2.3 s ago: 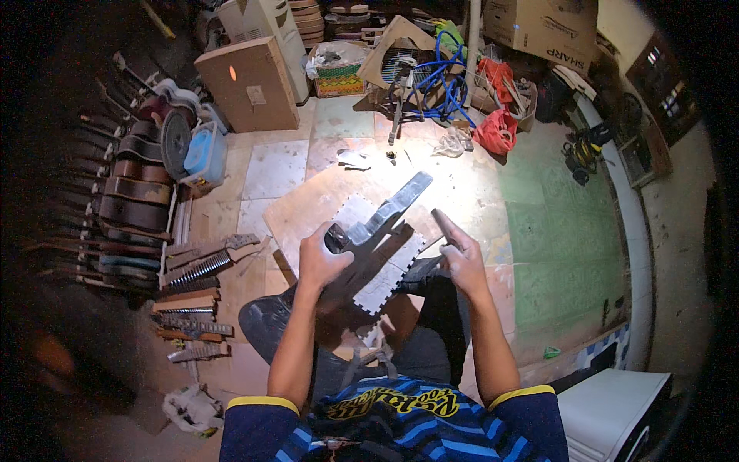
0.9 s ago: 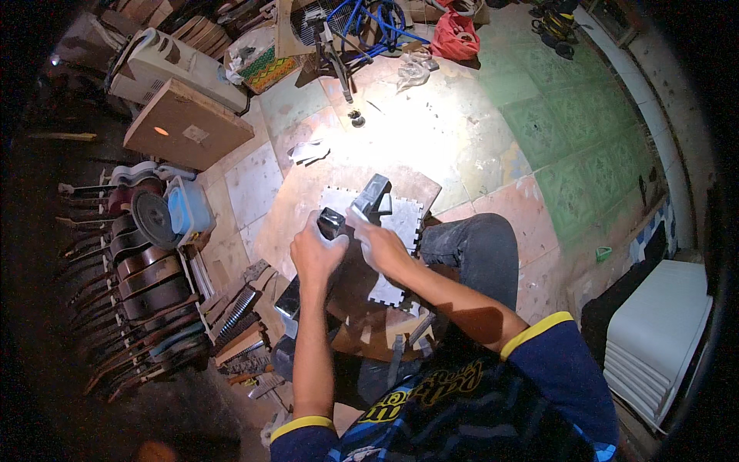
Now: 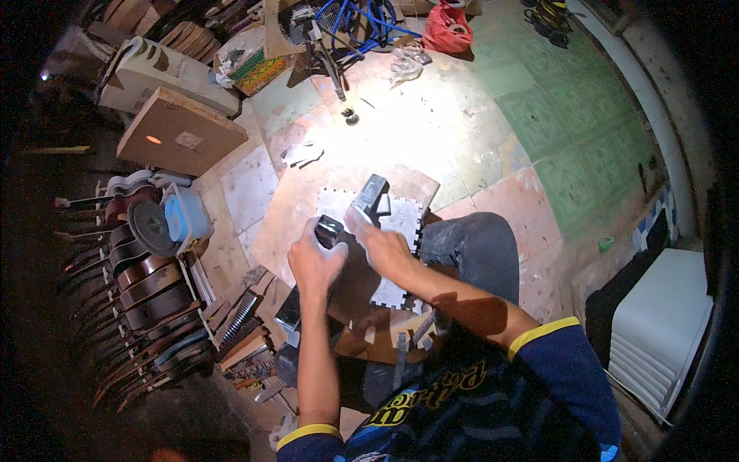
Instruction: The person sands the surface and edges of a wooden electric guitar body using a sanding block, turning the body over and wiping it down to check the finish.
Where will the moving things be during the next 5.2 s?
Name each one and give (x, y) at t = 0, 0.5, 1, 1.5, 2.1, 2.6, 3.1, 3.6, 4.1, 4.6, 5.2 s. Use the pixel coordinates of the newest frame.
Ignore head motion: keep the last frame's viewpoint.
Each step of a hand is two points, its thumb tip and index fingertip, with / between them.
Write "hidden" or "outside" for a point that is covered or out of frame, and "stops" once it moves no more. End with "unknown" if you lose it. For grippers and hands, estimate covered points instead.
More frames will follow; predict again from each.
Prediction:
dark electric guitar body: (346, 252) (336, 254) (335, 242) (334, 243) (332, 249) (335, 250) (337, 247) (337, 251) (330, 258) (320, 257) (315, 256)
piece of grey sandpaper: (357, 216) (375, 219) (387, 204) (333, 206) (334, 214) (337, 208) (342, 207) (348, 214) (336, 216) (330, 211) (327, 210)
left hand: (338, 244)/(320, 222) (320, 263)/(301, 241) (321, 245)/(303, 230) (321, 240)/(298, 219) (324, 241)/(304, 222) (325, 241)/(307, 225) (325, 239)/(308, 219) (325, 239)/(308, 222) (319, 234)/(301, 216) (300, 230)/(287, 217) (290, 230)/(282, 217)
right hand: (371, 238)/(351, 218) (379, 229)/(375, 224) (388, 222)/(386, 198) (357, 228)/(329, 205) (358, 234)/(328, 216) (364, 234)/(329, 217) (361, 230)/(331, 217) (372, 236)/(338, 222) (352, 230)/(332, 213) (342, 235)/(320, 205) (329, 244)/(317, 209)

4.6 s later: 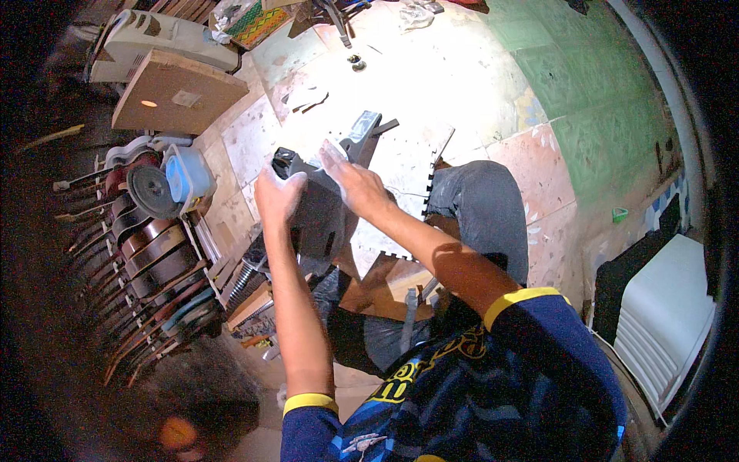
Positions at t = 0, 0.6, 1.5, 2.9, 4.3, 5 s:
dark electric guitar body: (322, 204) (317, 204) (321, 206) (325, 209) (333, 191) (334, 189)
piece of grey sandpaper: (333, 155) (329, 155) (331, 146) (342, 142) (391, 107) (372, 120)
left hand: (299, 177)/(286, 164) (290, 177)/(281, 164) (302, 177)/(285, 159) (313, 176)/(295, 158) (317, 184)/(300, 168) (320, 188)/(302, 172)
right hand: (347, 181)/(322, 149) (333, 191)/(318, 154) (340, 161)/(328, 149) (354, 150)/(339, 137) (397, 118)/(395, 115) (384, 134)/(370, 125)

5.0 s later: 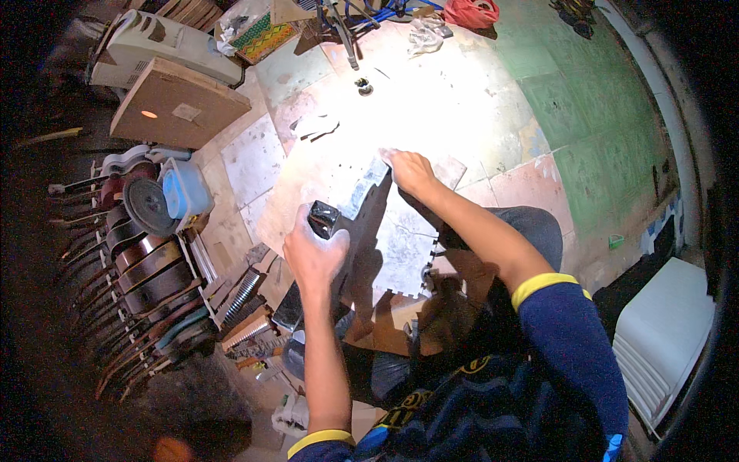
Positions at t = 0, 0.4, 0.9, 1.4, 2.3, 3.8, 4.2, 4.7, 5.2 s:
dark electric guitar body: (352, 234) (352, 233) (352, 233) (351, 231) (352, 234) (351, 252) stops
piece of grey sandpaper: (386, 156) (383, 171) (376, 169) (382, 183) (414, 125) (377, 176) (371, 187) stops
left hand: (338, 234)/(319, 215) (332, 230)/(315, 213) (334, 228)/(314, 209) (329, 227)/(310, 206) (341, 215)/(313, 198) (359, 207)/(323, 187) (361, 205)/(324, 190) (364, 200)/(330, 195) (366, 200)/(332, 192)
right hand: (397, 171)/(383, 160) (395, 182)/(378, 171) (393, 184)/(370, 170) (394, 193)/(372, 178) (429, 137)/(421, 125) (369, 184)/(377, 177) (362, 187)/(372, 180) (363, 187)/(371, 179) (367, 184)/(375, 177)

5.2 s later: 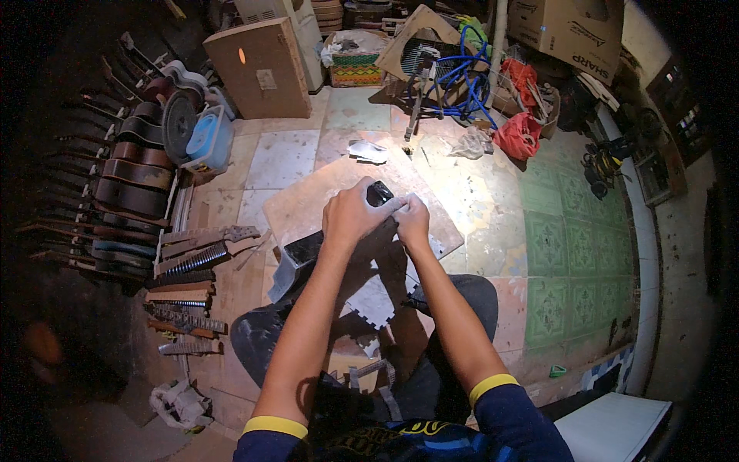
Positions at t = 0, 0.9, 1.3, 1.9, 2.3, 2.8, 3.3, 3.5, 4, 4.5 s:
piece of grey sandpaper: (401, 206) (398, 210) (378, 222) (381, 214) (389, 212) (386, 205) (384, 201) (387, 203) (405, 197) (462, 264)
left hand: (404, 204)/(373, 191) (395, 203)/(367, 195) (372, 183)/(358, 185) (370, 183)/(359, 189) (392, 205)/(364, 206) (388, 191)/(362, 199) (389, 187)/(363, 198) (392, 189)/(363, 199) (395, 204)/(363, 199) (359, 228)/(342, 206)
right hand: (390, 210)/(398, 209) (389, 211)/(392, 214) (373, 213)/(373, 218) (374, 210)/(371, 210) (391, 208)/(392, 209) (377, 210)/(387, 211) (385, 208)/(385, 206) (387, 209)/(387, 206) (395, 203)/(400, 206) (474, 240)/(461, 239)

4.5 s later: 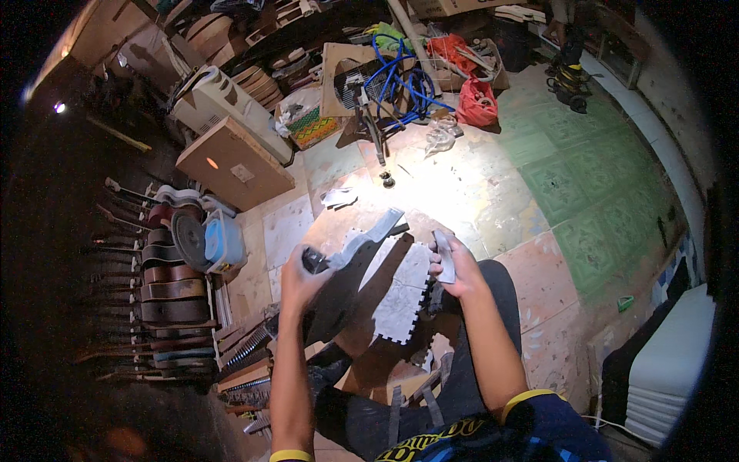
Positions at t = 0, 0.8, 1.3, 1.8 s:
dark electric guitar body: (341, 277) (377, 281) (377, 271) (376, 261)
piece of grey sandpaper: (445, 256) (443, 268) (388, 295) (351, 301)
left hand: (334, 268)/(314, 257) (357, 318)/(332, 304) (354, 318)/(328, 304) (345, 321)/(321, 305)
right hand: (444, 229)/(433, 235) (445, 277)/(434, 270) (385, 306)/(379, 293) (364, 325)/(345, 302)

